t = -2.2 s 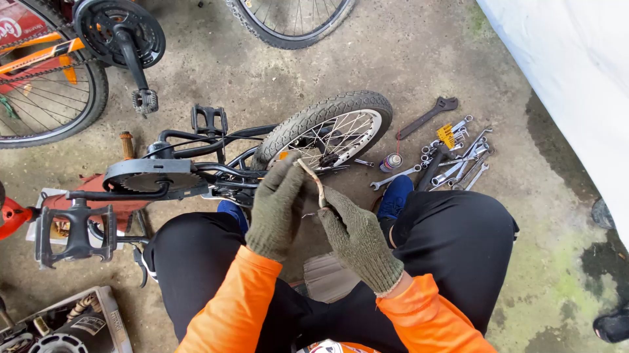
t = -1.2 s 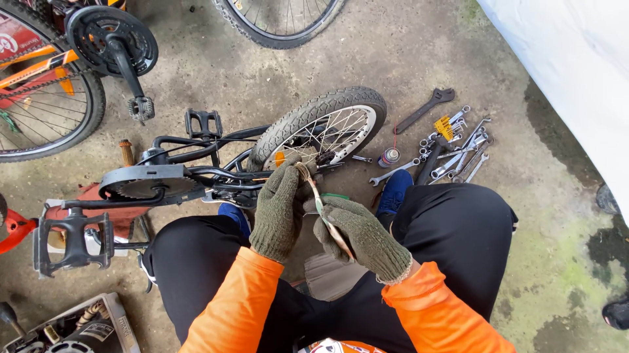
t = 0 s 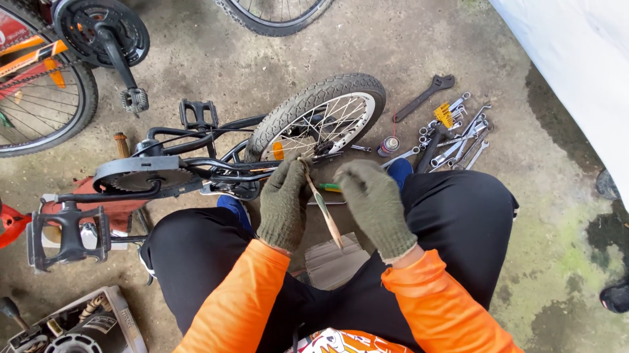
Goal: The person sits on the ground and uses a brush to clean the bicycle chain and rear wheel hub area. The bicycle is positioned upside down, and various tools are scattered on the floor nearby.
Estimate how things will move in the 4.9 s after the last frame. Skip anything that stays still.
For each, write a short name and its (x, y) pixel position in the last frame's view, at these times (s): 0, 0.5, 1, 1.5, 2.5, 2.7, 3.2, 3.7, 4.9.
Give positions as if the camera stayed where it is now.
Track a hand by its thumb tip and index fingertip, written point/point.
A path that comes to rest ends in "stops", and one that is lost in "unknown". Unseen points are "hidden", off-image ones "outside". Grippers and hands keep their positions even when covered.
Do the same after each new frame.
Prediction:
old white and green toothbrush: (321, 205) (313, 195) (328, 174) (324, 178) (325, 174) (322, 176) (319, 173) (312, 181) (314, 173)
left hand: (299, 164)/(297, 155) (297, 162)/(295, 149) (288, 161)/(290, 149) (294, 161)/(293, 149) (296, 162)/(295, 151) (290, 159)/(289, 151) (299, 162)/(292, 153) (284, 156)/(277, 146) (297, 168)/(294, 154)
right hand: (339, 178)/(337, 175) (323, 217)/(314, 199) (333, 194)/(329, 169) (316, 194)/(329, 172) (319, 196)/(325, 182) (327, 200)/(323, 173) (325, 198)/(320, 169) (303, 210)/(311, 191) (319, 203)/(314, 175)

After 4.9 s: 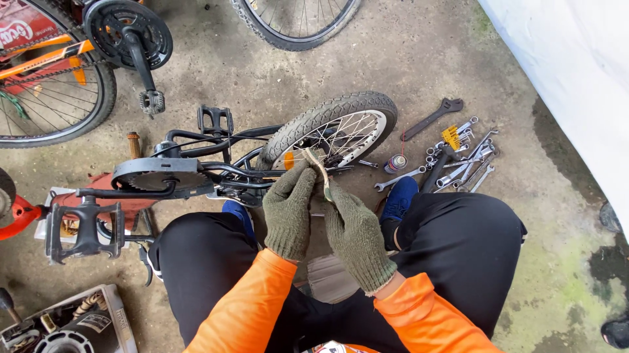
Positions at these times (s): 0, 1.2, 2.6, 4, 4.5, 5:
old white and green toothbrush: (326, 182) (321, 188) (365, 169) (365, 174) (367, 171) (336, 184)
left hand: (309, 176)/(307, 163) (307, 165)/(300, 154) (334, 184)/(335, 173) (348, 197)/(349, 183) (354, 201)/(353, 186) (320, 166)/(318, 161)
right hand: (329, 212)/(326, 184) (314, 225)/(320, 199) (347, 194)/(356, 169) (349, 194)/(356, 188) (349, 193)/(356, 186) (339, 208)/(335, 196)

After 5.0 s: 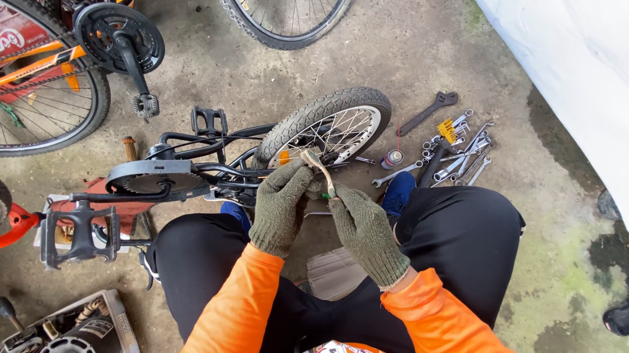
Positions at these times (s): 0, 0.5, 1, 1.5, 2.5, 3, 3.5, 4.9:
left hand: (312, 165)/(310, 161) (320, 176)/(314, 169) (314, 166)/(311, 159) (318, 171)/(315, 165) (317, 171)/(311, 163) (298, 157)/(293, 151) (302, 166)/(296, 159) (308, 162)/(301, 149)
right hand: (332, 206)/(329, 194) (329, 208)/(324, 189) (330, 207)/(326, 189) (332, 204)/(328, 187) (328, 208)/(325, 190) (306, 208)/(314, 197) (322, 211)/(321, 192) (326, 210)/(323, 195)

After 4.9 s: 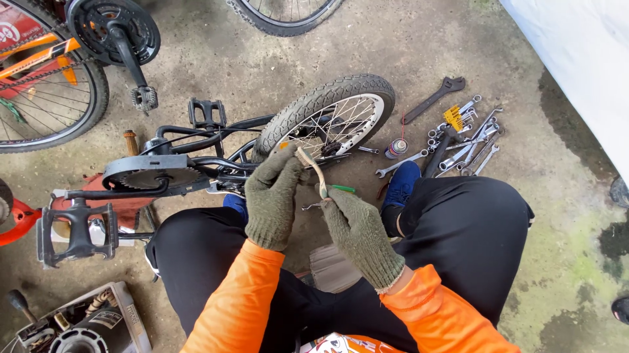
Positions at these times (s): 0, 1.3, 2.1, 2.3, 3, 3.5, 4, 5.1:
old white and green toothbrush: (321, 181) (318, 181) (352, 164) (351, 167) (347, 173) (342, 181) (354, 172) (344, 173)
small round metal hub part: hidden hidden (328, 168) (340, 178) hidden hidden hidden hidden
left hand: (307, 155)/(300, 142) (307, 158)/(303, 154) (315, 172)/(320, 159) (326, 176)/(333, 167) (348, 187)/(347, 176) (351, 187)/(350, 181) (342, 184)/(343, 173) (306, 169)/(307, 151)
right hand: (327, 206)/(323, 190) (321, 206)/(319, 189) (333, 187)/(349, 166) (336, 186)/(349, 169) (337, 190)/(350, 175) (351, 198)/(350, 180) (340, 191)/(356, 169) (339, 185)/(351, 174)

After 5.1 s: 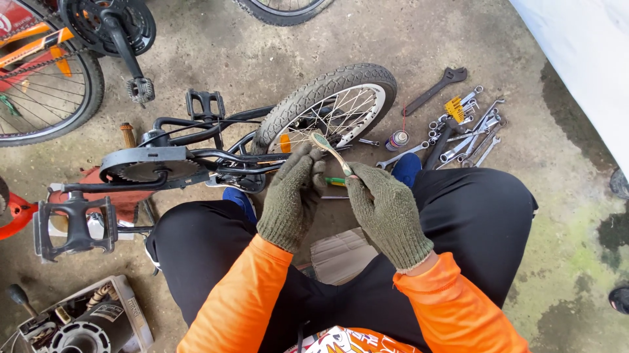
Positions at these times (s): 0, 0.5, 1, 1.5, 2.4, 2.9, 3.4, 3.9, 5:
old white and green toothbrush: (344, 165) (329, 171) (325, 174) (327, 170) (322, 174) (325, 168) (322, 170) (323, 169) (333, 168)
left hand: (305, 161)/(306, 144) (293, 152)/(293, 142) (299, 156)/(299, 151) (307, 153)/(309, 152) (294, 153)/(293, 152) (306, 148)/(307, 154) (292, 143)/(293, 148) (307, 154)/(304, 161) (300, 153)/(300, 151)
right hand: (339, 177)/(351, 166) (325, 191)/(336, 176) (326, 192)/(325, 182) (325, 189)/(327, 178) (328, 196)/(325, 182) (331, 189)/(329, 176) (329, 193)/(324, 179) (320, 187)/(323, 177) (329, 187)/(342, 169)

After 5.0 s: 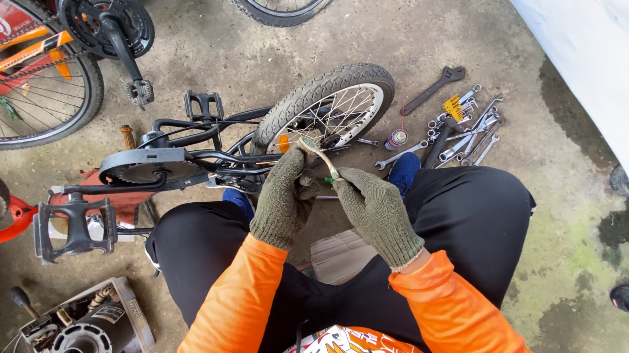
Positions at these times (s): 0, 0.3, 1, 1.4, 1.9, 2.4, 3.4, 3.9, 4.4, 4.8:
old white and green toothbrush: (332, 169) (329, 171) (327, 174) (325, 177) (321, 176) (327, 177) (334, 163) (336, 164) (344, 160) (363, 148)
left hand: (299, 154)/(299, 152) (299, 157)/(298, 156) (300, 155)/(305, 157) (295, 156)/(298, 159) (283, 148)/(289, 162) (279, 143)/(282, 150) (320, 167)/(331, 165) (325, 172)/(332, 171) (317, 168)/(315, 167) (343, 181)/(339, 158)
right hand: (327, 187)/(341, 170) (324, 192)/(337, 186) (321, 195)/(327, 187) (337, 198)/(324, 192) (330, 198)/(324, 188) (323, 202)/(326, 184) (336, 191)/(336, 172) (324, 192)/(338, 175) (336, 187)/(343, 171) (345, 172)/(349, 173)

